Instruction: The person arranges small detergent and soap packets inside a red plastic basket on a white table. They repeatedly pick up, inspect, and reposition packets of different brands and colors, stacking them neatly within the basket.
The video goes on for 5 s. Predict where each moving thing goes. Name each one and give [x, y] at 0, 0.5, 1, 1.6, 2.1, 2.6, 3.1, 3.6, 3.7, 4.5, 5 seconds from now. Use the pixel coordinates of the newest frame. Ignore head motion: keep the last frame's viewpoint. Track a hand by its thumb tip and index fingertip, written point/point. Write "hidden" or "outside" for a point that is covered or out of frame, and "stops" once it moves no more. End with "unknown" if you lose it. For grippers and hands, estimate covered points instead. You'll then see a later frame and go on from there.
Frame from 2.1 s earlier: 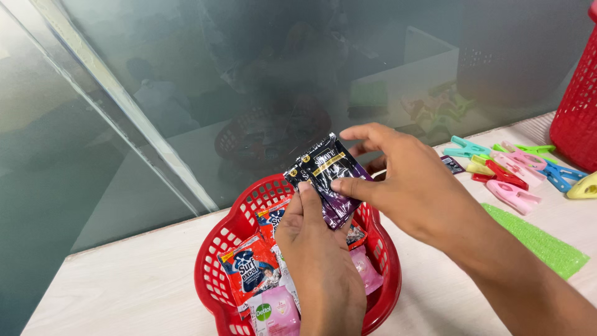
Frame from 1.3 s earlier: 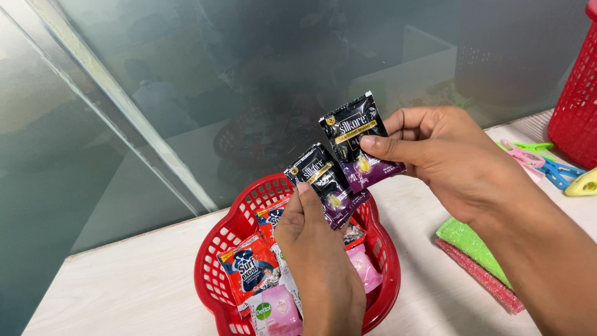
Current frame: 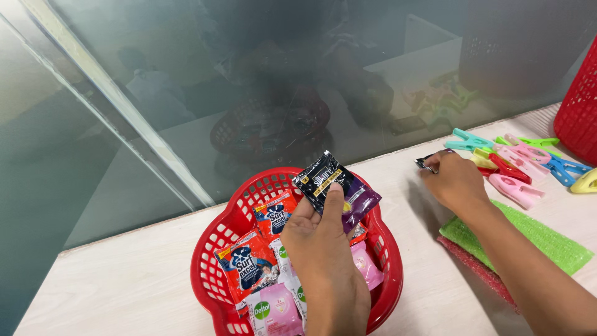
black and purple shampoo sachet: [433, 161] [428, 170] [422, 186] [399, 149] [368, 155] [327, 186] [347, 173] [335, 157] [331, 159] [352, 195] [345, 191]
black and purple shampoo sachet: [337, 190] [336, 192] [336, 190] [336, 191] [336, 193] [322, 201] [320, 195] [316, 197] [307, 201] [196, 303] [208, 296]
left hand: [334, 188]/[338, 182] [332, 189]/[337, 182] [332, 188]/[338, 181] [331, 186]/[337, 180] [313, 193]/[329, 187] [306, 191]/[321, 175] [303, 195]/[324, 187] [287, 203]/[303, 197] [278, 208]/[299, 199] [170, 324]/[194, 298] [183, 314]/[204, 290]
right hand: [422, 173]/[429, 166] [420, 184]/[428, 182] [421, 200]/[434, 187] [397, 134]/[397, 139] [363, 145]/[370, 134] [323, 181]/[317, 166] [361, 174]/[374, 174] [359, 157]/[357, 164] [357, 157]/[351, 164] [366, 193]/[365, 198] [358, 190]/[360, 194]

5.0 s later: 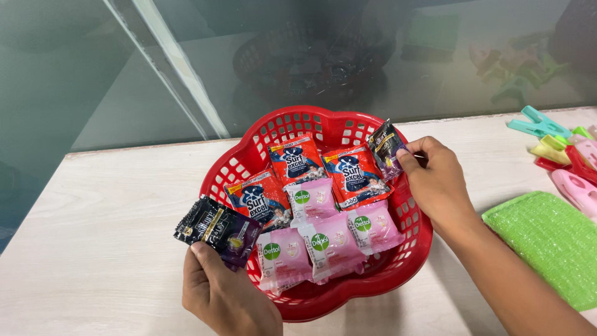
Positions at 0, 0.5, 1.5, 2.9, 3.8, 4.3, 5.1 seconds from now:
black and purple shampoo sachet: [389, 149] [413, 132] [371, 220] [374, 232] [374, 232] hidden hidden
black and purple shampoo sachet: [220, 231] [223, 228] [234, 225] [312, 198] [382, 191] [373, 215] [364, 224]
left hand: [193, 244]/[216, 224] [194, 243]/[215, 223] [209, 237]/[233, 220] [297, 194]/[310, 186] [289, 197]/[301, 194] stops
right hand: [401, 151]/[400, 157] [436, 135]/[431, 131] [391, 227]/[394, 230] [338, 188]/[341, 199] [398, 183]/[401, 176] [385, 203]/[390, 195] [378, 233]/[362, 207]

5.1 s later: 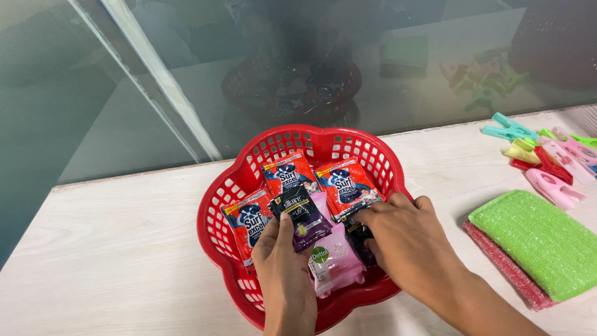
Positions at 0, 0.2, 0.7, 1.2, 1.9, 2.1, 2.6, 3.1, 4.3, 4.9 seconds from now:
black and purple shampoo sachet: [301, 217] [302, 216] [313, 213] [351, 179] [369, 221] [368, 226] [363, 232] [360, 231] [367, 232] hidden
black and purple shampoo sachet: hidden hidden [290, 210] [299, 214] [298, 217] [298, 218] [296, 218] [294, 218] [379, 158] [363, 227]
left hand: [281, 215]/[294, 212] [274, 221]/[285, 212] [288, 214]/[298, 205] [285, 215]/[295, 211] [274, 220]/[288, 214] [275, 219]/[287, 214] [273, 221]/[284, 216] [272, 221]/[285, 215] [297, 210]/[311, 202] [293, 211]/[313, 208]
right hand: [374, 245]/[357, 221] [379, 246]/[367, 223] [332, 217]/[335, 195] [367, 182]/[370, 185] [378, 210]/[382, 207] [376, 214]/[379, 212] [382, 223]/[383, 218] [360, 230]/[369, 212] [400, 161]/[405, 154] [383, 216]/[382, 207]

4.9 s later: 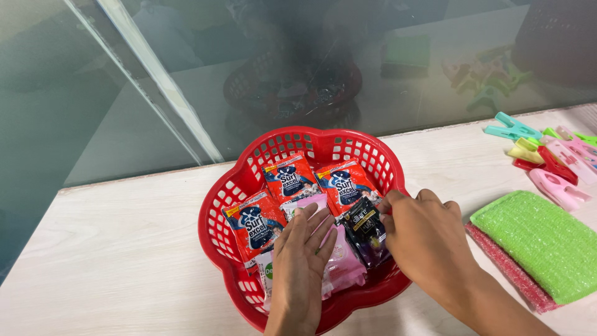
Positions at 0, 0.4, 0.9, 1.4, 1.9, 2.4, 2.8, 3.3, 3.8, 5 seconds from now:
black and purple shampoo sachet: [366, 229] [364, 235] [367, 233] [368, 233] [370, 232] [373, 234] [373, 234] [375, 234] [379, 235] [378, 222]
left hand: [295, 213]/[315, 210] [295, 221]/[314, 216] [330, 228]/[343, 233] [351, 221]/[366, 219] [352, 216]/[366, 215] [360, 210]/[375, 207] [363, 213]/[364, 217] [356, 218]/[368, 220] [336, 226]/[358, 230] [280, 226]/[234, 209]
right hand: [386, 218]/[385, 209] [384, 219]/[388, 210] [385, 219]/[376, 196] [380, 222]/[373, 202] [388, 229]/[381, 215] [392, 235]/[383, 207] [394, 235]/[385, 206] [391, 232]/[382, 208] [388, 207]/[383, 187] [395, 208]/[406, 168]

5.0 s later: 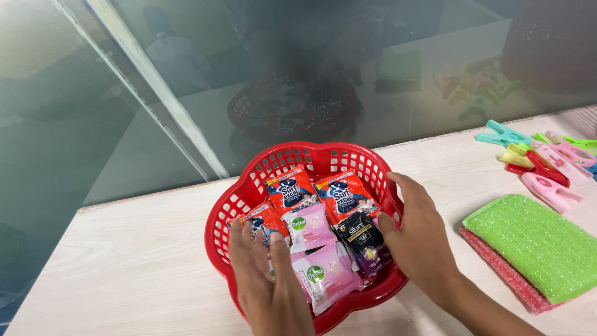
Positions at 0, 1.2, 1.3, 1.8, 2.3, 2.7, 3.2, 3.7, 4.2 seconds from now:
red flower-shaped plastic basket: [308, 237] [347, 233] [347, 233] [345, 231] [343, 229] [342, 230] [351, 229] [340, 229] [343, 230]
black and purple shampoo sachet: [364, 241] [364, 241] [364, 241] [364, 241] [364, 241] [364, 241] [364, 241] [364, 241] [357, 216]
left hand: [275, 236]/[233, 222] [242, 227]/[245, 220] [242, 227]/[245, 220] [240, 224]/[242, 217] stops
right hand: [385, 217]/[393, 178] [414, 196]/[408, 179] [414, 197]/[408, 179] [412, 194]/[408, 178] [410, 191]/[407, 177] [410, 193]/[406, 179] [415, 195]/[412, 180] [389, 206]/[397, 176] [388, 226]/[397, 188]

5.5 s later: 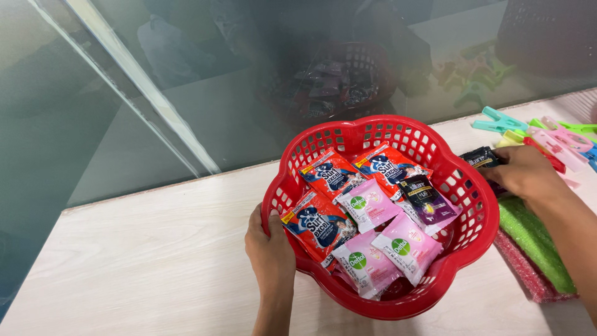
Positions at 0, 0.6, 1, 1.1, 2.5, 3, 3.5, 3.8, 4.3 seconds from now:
black and purple shampoo sachet: [425, 199] [425, 199] [425, 199] [423, 199] [491, 168] [486, 172] stops
left hand: [271, 212]/[269, 205] [278, 200]/[259, 189] [281, 206]/[273, 187] [280, 209]/[273, 188] [290, 207]/[284, 188] stops
right hand: [481, 174]/[485, 164] [447, 162]/[450, 145] [441, 180]/[432, 169] [431, 195]/[433, 174] [503, 171]/[506, 153] [502, 169]/[510, 155] [401, 182]/[400, 166] [369, 217]/[376, 183] [362, 225]/[381, 187]

